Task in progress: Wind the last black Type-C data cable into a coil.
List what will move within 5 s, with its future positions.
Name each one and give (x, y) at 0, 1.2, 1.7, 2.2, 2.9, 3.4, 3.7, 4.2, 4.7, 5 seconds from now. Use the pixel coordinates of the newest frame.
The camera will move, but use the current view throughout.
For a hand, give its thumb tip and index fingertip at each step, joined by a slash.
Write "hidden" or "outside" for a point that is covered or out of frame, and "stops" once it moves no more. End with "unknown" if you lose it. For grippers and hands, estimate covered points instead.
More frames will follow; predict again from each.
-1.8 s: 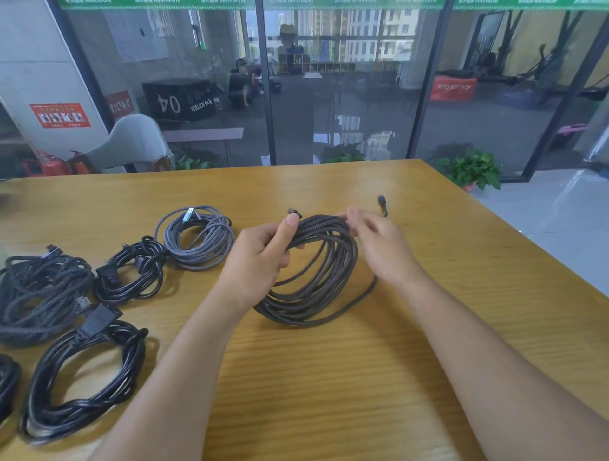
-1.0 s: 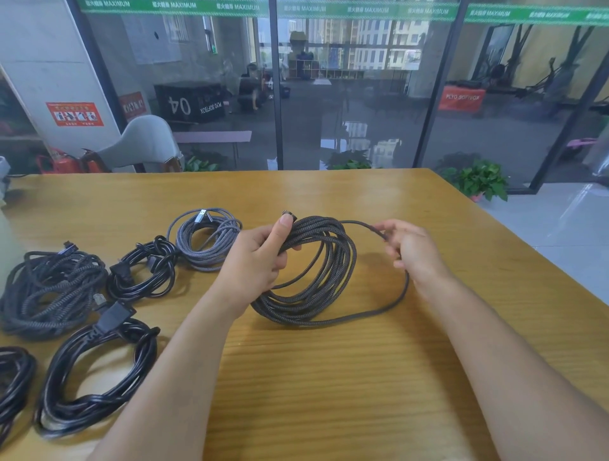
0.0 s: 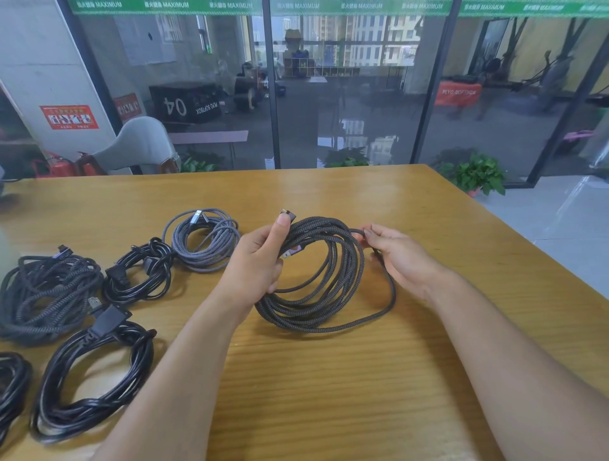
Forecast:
black braided Type-C cable: (310, 274) (297, 261) (303, 266) (307, 268) (308, 271) (310, 271) (310, 270) (314, 280) stops
left hand: (286, 211)/(306, 230) (265, 204)/(279, 237) (276, 209)/(287, 247) (280, 212)/(291, 249) (283, 212)/(291, 250) (284, 213)/(293, 252) (281, 210)/(304, 234) (287, 216)/(309, 239) (287, 218)/(308, 239) (286, 217)/(304, 242)
right hand: (363, 232)/(351, 242) (358, 276)/(381, 275) (350, 242)/(358, 243) (391, 247)/(372, 227) (381, 230)/(371, 230) (370, 240)/(360, 242) (375, 240)/(365, 240) (367, 240)/(355, 244) (356, 240)/(342, 246) (363, 213)/(354, 208)

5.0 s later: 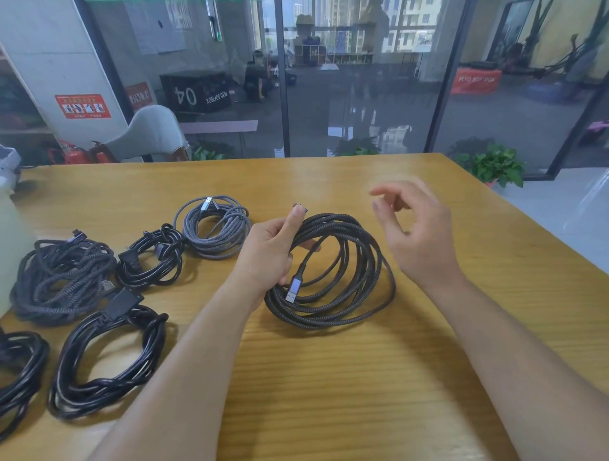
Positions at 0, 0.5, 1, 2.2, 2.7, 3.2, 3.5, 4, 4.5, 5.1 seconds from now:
black braided Type-C cable: (325, 271) (308, 264) (302, 248) (318, 256) (324, 263) (323, 260) (321, 259) (324, 264) (329, 261) (333, 265)
left hand: (298, 204)/(316, 230) (286, 199)/(289, 242) (286, 200)/(276, 235) (310, 218)/(309, 233) (315, 218)/(310, 243) (314, 218)/(309, 242) (307, 216)/(303, 242) (319, 227)/(304, 256) (308, 213)/(315, 248) (314, 216)/(318, 252)
right hand: (378, 200)/(369, 195) (309, 246)/(302, 246) (457, 194)/(436, 204) (357, 232)/(346, 239) (360, 253)/(334, 251) (327, 232)/(342, 209) (359, 204)/(355, 206) (512, 199)/(488, 212) (440, 209)/(431, 195) (373, 232)/(346, 244)

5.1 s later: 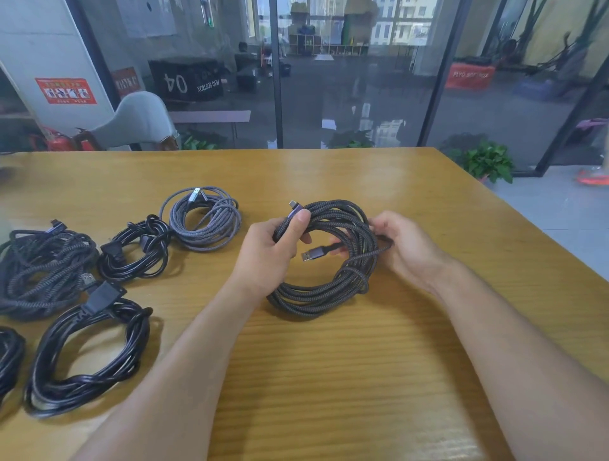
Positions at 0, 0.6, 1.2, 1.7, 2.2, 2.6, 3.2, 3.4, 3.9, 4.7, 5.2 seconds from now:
black braided Type-C cable: (323, 259) (318, 256) (325, 250) (324, 254) (318, 253) (311, 252) (318, 245) (322, 241) (325, 236) (307, 247) (319, 248)
left hand: (303, 208)/(308, 244) (300, 207)/(300, 243) (305, 205)/(305, 243) (306, 207)/(301, 246) (301, 207)/(297, 245) (295, 202)/(292, 242) (273, 205)/(300, 210) (278, 206)/(303, 211) (294, 230)/(313, 231) (305, 223)/(297, 223) (307, 214)/(310, 225)
right hand: (364, 225)/(337, 237) (321, 222)/(331, 204) (403, 173)/(383, 195) (420, 173)/(394, 188) (374, 193)/(370, 210) (323, 239)/(329, 236) (344, 203)/(337, 233) (351, 200)/(344, 227) (360, 194)/(346, 220) (329, 223)/(324, 231) (335, 243)/(332, 226)

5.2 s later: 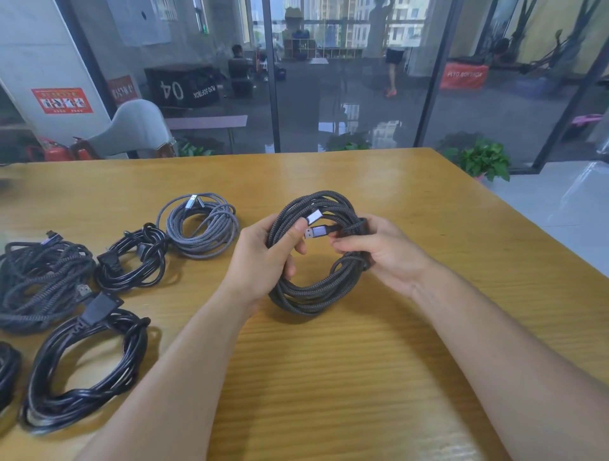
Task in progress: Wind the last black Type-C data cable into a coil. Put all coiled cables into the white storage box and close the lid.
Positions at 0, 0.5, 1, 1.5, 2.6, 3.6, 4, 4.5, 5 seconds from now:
black braided Type-C cable: (317, 253) (322, 251) (317, 263) (315, 263) (317, 275) (313, 270) (279, 273) (239, 284) (238, 285)
left hand: (304, 219)/(307, 229) (311, 223)/(314, 232) (314, 234)/(306, 239) (312, 232)/(305, 222) (303, 241)/(294, 224) (295, 256)/(282, 229) (260, 267)/(237, 242) (225, 283)/(201, 252) (226, 289)/(199, 256)
right hand: (332, 247)/(329, 230) (326, 228)/(342, 188) (339, 206)/(334, 206) (327, 222)/(329, 207) (324, 244)/(325, 231) (324, 250)/(336, 221) (289, 268)/(305, 236) (244, 278)/(257, 244) (251, 282)/(258, 248)

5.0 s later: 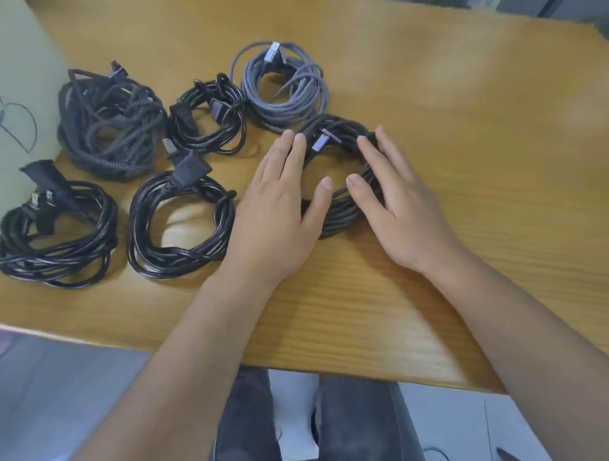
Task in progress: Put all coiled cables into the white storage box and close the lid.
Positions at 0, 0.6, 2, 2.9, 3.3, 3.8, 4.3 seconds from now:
white storage box: (24, 105) (24, 105) outside outside outside (378, 10) (379, 7)
left hand: (323, 177)/(292, 129) (258, 46)/outside outside outside outside (270, 3)/outside (259, 71)/(239, 46)
right hand: (353, 175)/(360, 133) (313, 61)/(313, 13) outside outside outside (470, 7)/outside (434, 154)/(455, 137)

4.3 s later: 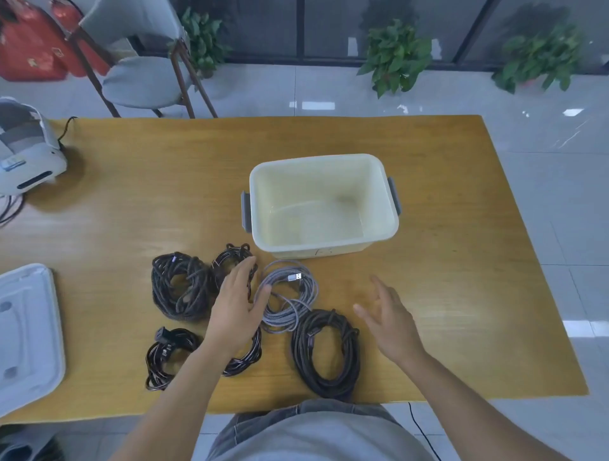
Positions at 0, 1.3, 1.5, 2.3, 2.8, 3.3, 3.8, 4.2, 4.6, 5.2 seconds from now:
black braided Type-C cable: (325, 353) (352, 339) (361, 332) (374, 323) (375, 323) (374, 326) (384, 304) (406, 244) (410, 232) (415, 229)
light gray coiled cable: (286, 297) (289, 295) (300, 300) (315, 308) (315, 315) (313, 321) (304, 301) (308, 213) (329, 203) (345, 215)
left hand: (267, 284)/(251, 255) (299, 331)/(295, 300) (308, 330)/(303, 291) (305, 294)/(303, 288) (302, 301)/(304, 294) (292, 308)/(301, 299) (279, 282)/(288, 266) (283, 199)/(291, 189) (309, 192)/(317, 189) (330, 203)/(335, 201)
right hand: (356, 302)/(371, 275) (369, 325)/(375, 305) (378, 317)/(383, 298) (386, 313)/(391, 292) (385, 312)/(391, 290) (389, 314)/(392, 291) (401, 288)/(402, 261) (434, 231)/(438, 204) (438, 217)/(446, 194) (440, 216)/(446, 195)

